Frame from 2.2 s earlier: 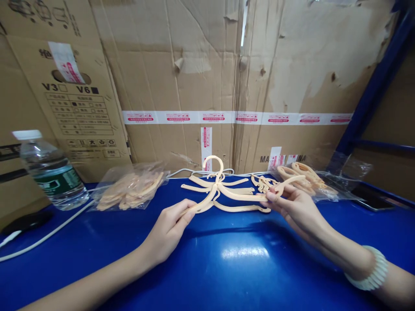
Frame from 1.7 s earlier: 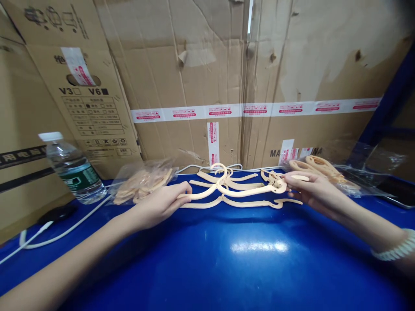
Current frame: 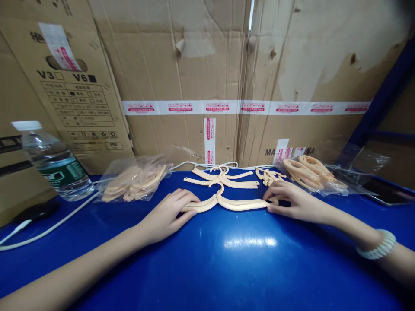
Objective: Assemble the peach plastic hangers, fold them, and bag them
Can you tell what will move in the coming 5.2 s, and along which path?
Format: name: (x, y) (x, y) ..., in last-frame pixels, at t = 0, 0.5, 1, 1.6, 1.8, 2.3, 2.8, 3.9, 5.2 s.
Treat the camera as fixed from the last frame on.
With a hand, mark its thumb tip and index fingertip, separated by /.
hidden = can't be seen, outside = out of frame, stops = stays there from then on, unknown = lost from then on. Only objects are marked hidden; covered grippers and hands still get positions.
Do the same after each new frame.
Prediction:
left hand: (194, 210)/(201, 206) (196, 210)/(201, 206) (184, 201)/(184, 206) (186, 199)/(184, 206) (186, 199)/(182, 206) (187, 199)/(182, 206) (184, 196)/(189, 201) (183, 196)/(193, 191) (207, 183)/(208, 178)
right hand: (266, 208)/(265, 204) (265, 213)/(258, 202) (264, 246)/(274, 252) (254, 238)/(255, 247) (255, 243)/(264, 249) (251, 244)/(267, 249) (252, 241)/(250, 248) (251, 239)/(256, 253) (262, 169)/(262, 165)

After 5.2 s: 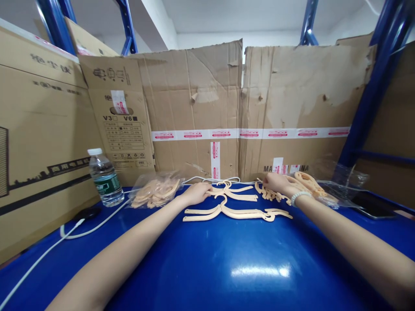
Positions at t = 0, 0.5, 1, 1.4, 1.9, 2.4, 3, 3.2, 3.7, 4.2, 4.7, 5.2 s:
peach plastic hanger: (224, 192) (221, 188) (220, 195) (220, 196) (220, 197) stops
peach hanger end piece: (265, 184) (270, 177) (263, 187) (269, 182) (271, 189) (266, 190) (266, 192) (266, 191) (264, 190) (265, 190) (266, 191) (269, 190)
left hand: (214, 195)/(214, 190) (205, 196)/(205, 196) (205, 207)/(205, 209) stops
right hand: (261, 183)/(261, 180) (265, 174)/(269, 182) (257, 195)/(258, 196) (264, 186)/(258, 192) (261, 198)/(263, 198) (260, 197)/(259, 196) (259, 196)/(264, 203) (259, 196)/(264, 202) (258, 198)/(262, 202) (257, 196)/(262, 201) (258, 197)/(262, 203) (261, 198)/(265, 197)

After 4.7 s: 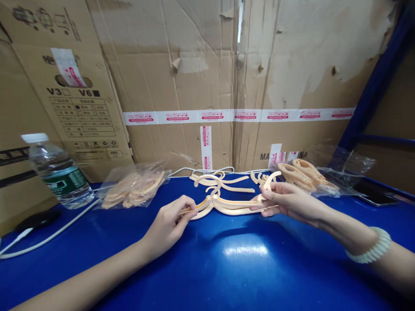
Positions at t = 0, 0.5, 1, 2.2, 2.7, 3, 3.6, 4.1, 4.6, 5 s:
peach plastic hanger: (212, 198) (212, 197) (212, 197) (213, 198) (211, 196) (212, 196) (211, 186) (206, 186) (211, 213) (213, 211)
peach hanger end piece: (268, 184) (272, 181) (267, 183) (262, 182) (268, 181) (269, 180) (270, 177) (276, 182) (275, 214) (274, 213)
left hand: (193, 210)/(194, 213) (193, 209)/(194, 212) (193, 210)/(194, 212) (193, 210)/(195, 213) (193, 210)/(194, 212) (193, 210)/(193, 212) (194, 210)/(193, 211) (186, 203)/(187, 202) (188, 223)/(189, 226) (189, 217)/(189, 220)
right hand: (259, 191)/(263, 198) (262, 192)/(266, 190) (259, 194)/(263, 197) (259, 196)/(261, 199) (258, 193)/(261, 195) (258, 194)/(261, 194) (259, 189)/(260, 190) (276, 177)/(275, 178) (274, 215)/(277, 212) (274, 211)/(279, 209)

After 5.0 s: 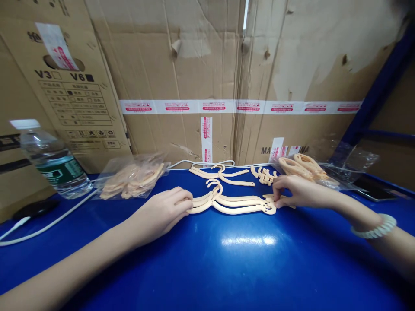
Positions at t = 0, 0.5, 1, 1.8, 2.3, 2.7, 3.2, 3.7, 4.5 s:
left hand: (188, 209)/(189, 212) (181, 203)/(194, 202) (185, 207)/(191, 204) (186, 211)/(191, 209) (188, 212)/(195, 212) (189, 214)/(196, 214) (188, 208)/(192, 214) (188, 204)/(183, 217) (186, 201)/(189, 212)
right hand: (273, 204)/(279, 203) (274, 202)/(279, 201) (274, 198)/(276, 198) (269, 195)/(272, 197) (278, 162)/(276, 172) (272, 168)/(275, 172) (275, 166)/(279, 172) (277, 164)/(278, 170) (266, 174)/(268, 180)

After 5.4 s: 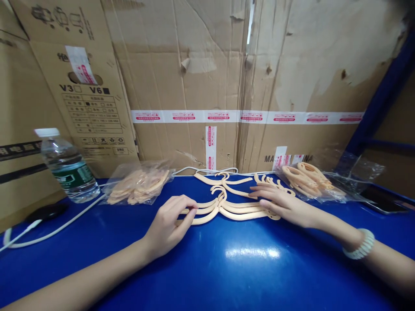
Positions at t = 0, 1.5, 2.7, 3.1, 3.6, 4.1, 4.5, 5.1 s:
peach plastic hanger: (224, 185) (215, 184) (220, 190) (219, 189) (217, 189) (220, 194) (220, 199) (221, 194)
peach hanger end piece: hidden hidden (275, 180) (286, 170) (272, 171) (277, 180) stops
left hand: (193, 208)/(197, 212) (193, 211)/(202, 201) (195, 212)/(205, 206) (193, 211)/(203, 205) (194, 210)/(201, 205) (193, 210)/(202, 208) stops
right hand: (260, 203)/(248, 197) (264, 200)/(264, 206) (266, 191)/(263, 195) (282, 170)/(279, 170) (272, 185)/(273, 169) (270, 190)/(270, 195) (265, 196)/(265, 199) (263, 196)/(269, 200)

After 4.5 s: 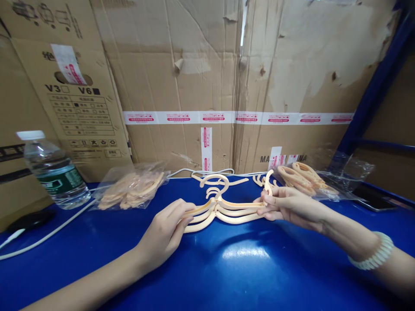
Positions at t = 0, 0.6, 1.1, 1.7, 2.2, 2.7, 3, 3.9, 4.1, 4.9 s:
peach plastic hanger: (216, 201) (216, 197) (207, 184) (215, 227) (216, 216) stops
peach hanger end piece: (268, 184) (270, 184) (276, 178) (280, 215) (278, 215) (276, 212) (276, 213) (280, 212) stops
left hand: (189, 215)/(198, 212) (189, 215)/(200, 212) (185, 209)/(192, 204) (179, 236)/(179, 244) (185, 221)/(186, 228) (188, 219)/(190, 223) (189, 220)/(191, 225) (189, 222)/(192, 227) (189, 223)/(192, 228) (188, 219)/(183, 232)
right hand: (260, 198)/(261, 201) (259, 198)/(264, 201) (275, 177)/(270, 176) (280, 213)/(282, 211) (279, 215)/(282, 212) (274, 210)/(282, 207) (271, 212)/(279, 210) (278, 173)/(281, 175) (278, 174)/(281, 177) (273, 179)/(276, 182)

